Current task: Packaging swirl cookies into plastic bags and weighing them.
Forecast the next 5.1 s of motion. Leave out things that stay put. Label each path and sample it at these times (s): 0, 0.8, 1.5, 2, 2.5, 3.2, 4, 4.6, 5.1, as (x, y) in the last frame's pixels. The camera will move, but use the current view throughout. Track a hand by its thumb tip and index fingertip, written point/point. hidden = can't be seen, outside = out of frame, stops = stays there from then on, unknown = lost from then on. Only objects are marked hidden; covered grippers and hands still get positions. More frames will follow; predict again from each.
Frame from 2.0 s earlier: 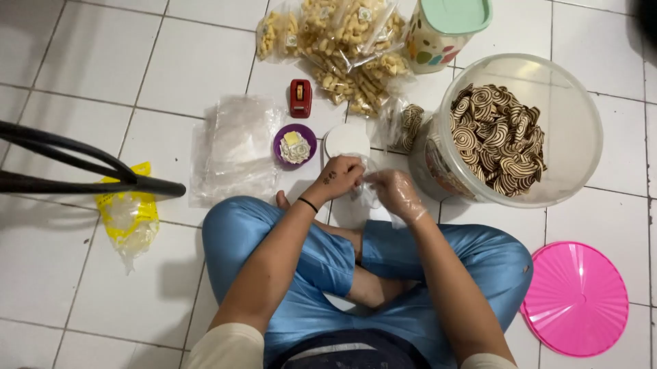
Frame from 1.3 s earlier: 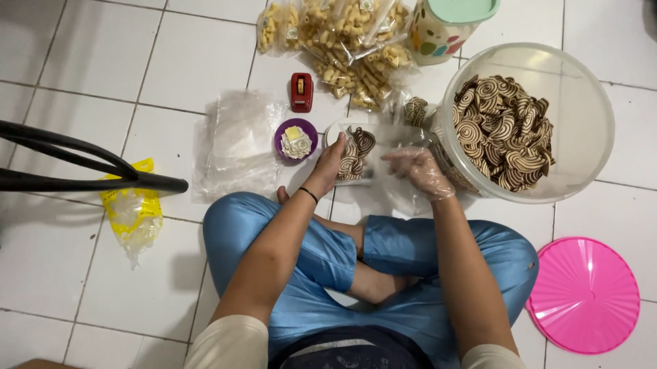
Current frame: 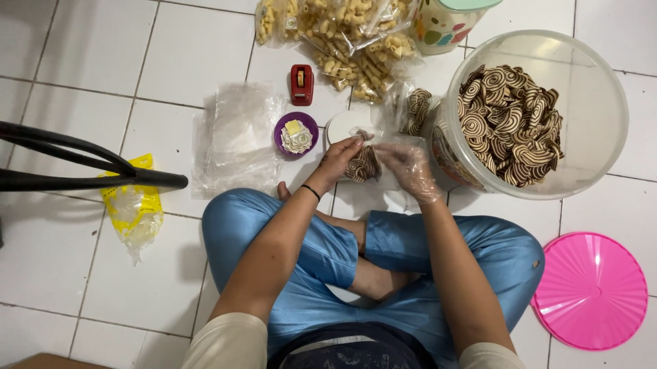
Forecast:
clear plastic bag of swirl cookies: (364, 161) (367, 166) (367, 166) (369, 165) (374, 166) (388, 162) (402, 136) (365, 127) (346, 135)
left hand: (361, 143)/(368, 140) (363, 145)/(368, 144) (354, 140)/(361, 133) (366, 151)/(369, 149) (364, 150)/(371, 152) (383, 144)/(393, 144) (391, 121)/(404, 115) (323, 117)/(309, 113) (315, 129)/(311, 130)
right hand: (380, 157)/(377, 149) (393, 165)/(380, 155) (396, 164)/(377, 159) (379, 159)/(380, 150) (385, 166)/(382, 153) (436, 135)/(437, 131) (431, 129)/(447, 114) (389, 117)/(383, 117) (376, 133)/(379, 121)

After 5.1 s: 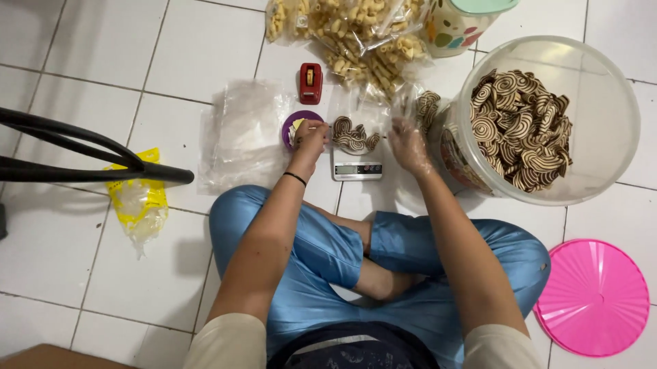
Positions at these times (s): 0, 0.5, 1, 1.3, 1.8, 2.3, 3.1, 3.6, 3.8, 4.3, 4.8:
clear plastic bag of swirl cookies: (355, 132) (355, 132) (355, 132) (360, 134) (368, 134) (370, 120) (376, 141) (411, 133) (437, 129) (441, 122) (401, 115)
small yellow paper label: (299, 124) (316, 126) stops
left hand: (327, 125)/(322, 125) (335, 133)/(332, 132) (339, 141)/(322, 139) (335, 142)/(321, 143) (350, 125)/(363, 133) (352, 112)/(354, 114) (361, 127)/(367, 129) (391, 117)/(403, 115) (418, 113)/(417, 108) (422, 103)/(430, 102) (382, 107)/(394, 99)
right hand: (388, 131)/(391, 119) (391, 157)/(394, 148) (380, 143)/(398, 131) (378, 132)/(389, 122) (386, 140)/(391, 140) (463, 111)/(445, 100) (375, 155)/(383, 147) (435, 139)/(443, 136) (448, 134)/(459, 135) (533, 113)/(535, 107) (410, 147)/(440, 128)

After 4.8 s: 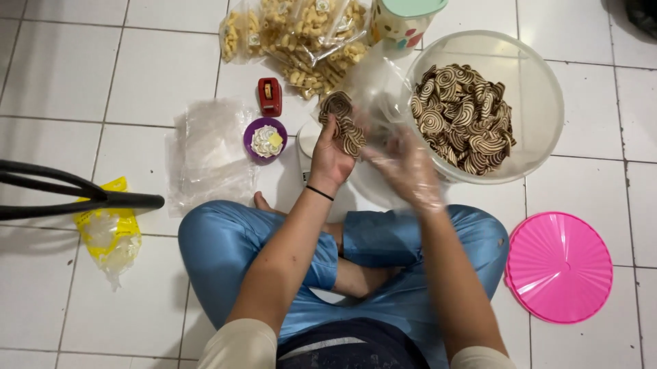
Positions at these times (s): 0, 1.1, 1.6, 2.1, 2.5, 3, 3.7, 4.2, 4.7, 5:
clear plastic bag of swirl cookies: (348, 120) (337, 148) (328, 148) (328, 148) (328, 148) (321, 158) (307, 153) (302, 152) (230, 130) (225, 127)
left hand: (329, 114)/(340, 106) (321, 179)/(298, 159) (313, 174)/(299, 166) (290, 155)/(292, 156) (305, 155)/(307, 164) (307, 146)/(308, 164) (280, 130)/(294, 143) (286, 131)/(300, 138) (188, 117)/(207, 114) (186, 117)/(203, 113)
right hand: (354, 149)/(381, 128) (362, 122)/(356, 128) (350, 135)/(362, 129) (357, 158)/(363, 148) (351, 153)/(364, 145) (327, 160)/(330, 161) (330, 172)/(334, 147) (319, 144)/(316, 141) (306, 116)/(304, 109) (284, 147)/(279, 142)

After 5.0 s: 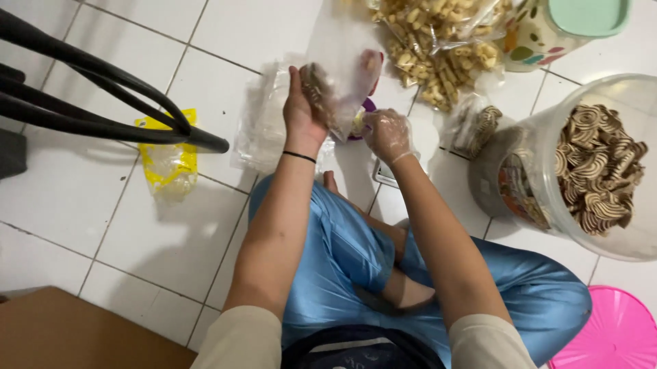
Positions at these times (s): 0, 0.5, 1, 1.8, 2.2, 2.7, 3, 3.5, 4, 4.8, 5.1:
clear plastic bag of swirl cookies: (327, 92) (334, 92) (336, 93) (353, 107) (379, 139) (375, 143) (386, 147) (392, 147) (387, 150) (393, 152) (393, 150)
small yellow paper label: (360, 119) hidden hidden (457, 86) (403, 134) hidden hidden hidden hidden (408, 154) (401, 151)
left hand: (291, 68)/(309, 69) (296, 72)/(315, 75) (299, 71)/(318, 76) (322, 76)/(335, 81) (361, 93)/(368, 120) (356, 102)/(365, 118) (370, 111)/(378, 123) (390, 112)/(381, 121) (400, 116)/(382, 118) (389, 112)/(379, 121) (388, 110)/(380, 122)
right hand: (369, 129)/(365, 122) (361, 123)/(367, 121) (369, 123)/(367, 123) (468, 89)/(473, 91) (402, 133)/(406, 129) (381, 145)/(388, 149) (421, 133)/(422, 120) (454, 136)/(452, 124) (390, 161)/(397, 154) (403, 157)/(401, 156) (410, 155)/(407, 154)

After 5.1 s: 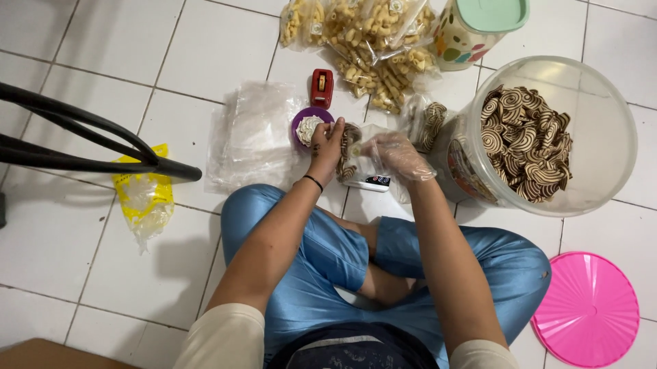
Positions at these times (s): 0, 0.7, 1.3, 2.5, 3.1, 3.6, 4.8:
clear plastic bag of swirl cookies: (351, 152) (353, 149) (373, 151) (381, 176) (387, 178) (383, 181) (384, 184)
left hand: (341, 117)/(338, 129) (352, 121)/(351, 138) (364, 161)/(370, 138) (389, 188)/(374, 163) (377, 187)/(380, 155) (376, 166)/(392, 160) (374, 159)/(385, 164)
right hand: (366, 152)/(364, 152) (385, 136)/(383, 134) (384, 151)/(383, 141) (400, 168)/(399, 173) (392, 169)/(382, 175) (406, 176)/(423, 164) (414, 160)/(413, 164)

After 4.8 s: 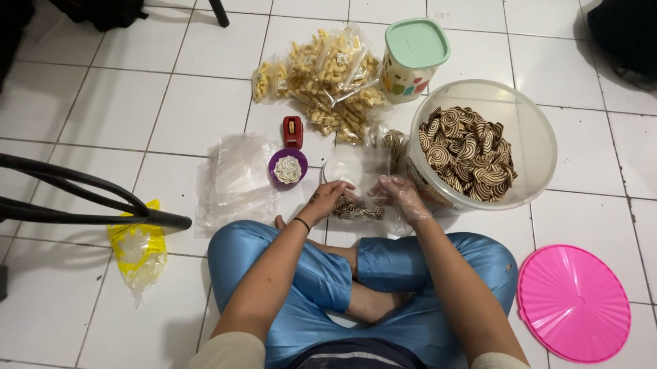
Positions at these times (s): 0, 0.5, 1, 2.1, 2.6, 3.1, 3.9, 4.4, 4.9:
left hand: (345, 184)/(356, 188) (334, 177)/(342, 178) (337, 179)/(345, 179) (341, 178)/(342, 177) (342, 181)/(343, 175) (343, 182)/(340, 171) (338, 181)/(341, 180) stops
right hand: (380, 180)/(380, 184) (375, 186)/(377, 187) (376, 183)/(378, 181) (384, 181)/(382, 179) (368, 188)/(374, 169) (375, 187)/(376, 186) (374, 189)/(374, 180) (371, 189)/(371, 185) (376, 187)/(380, 184)

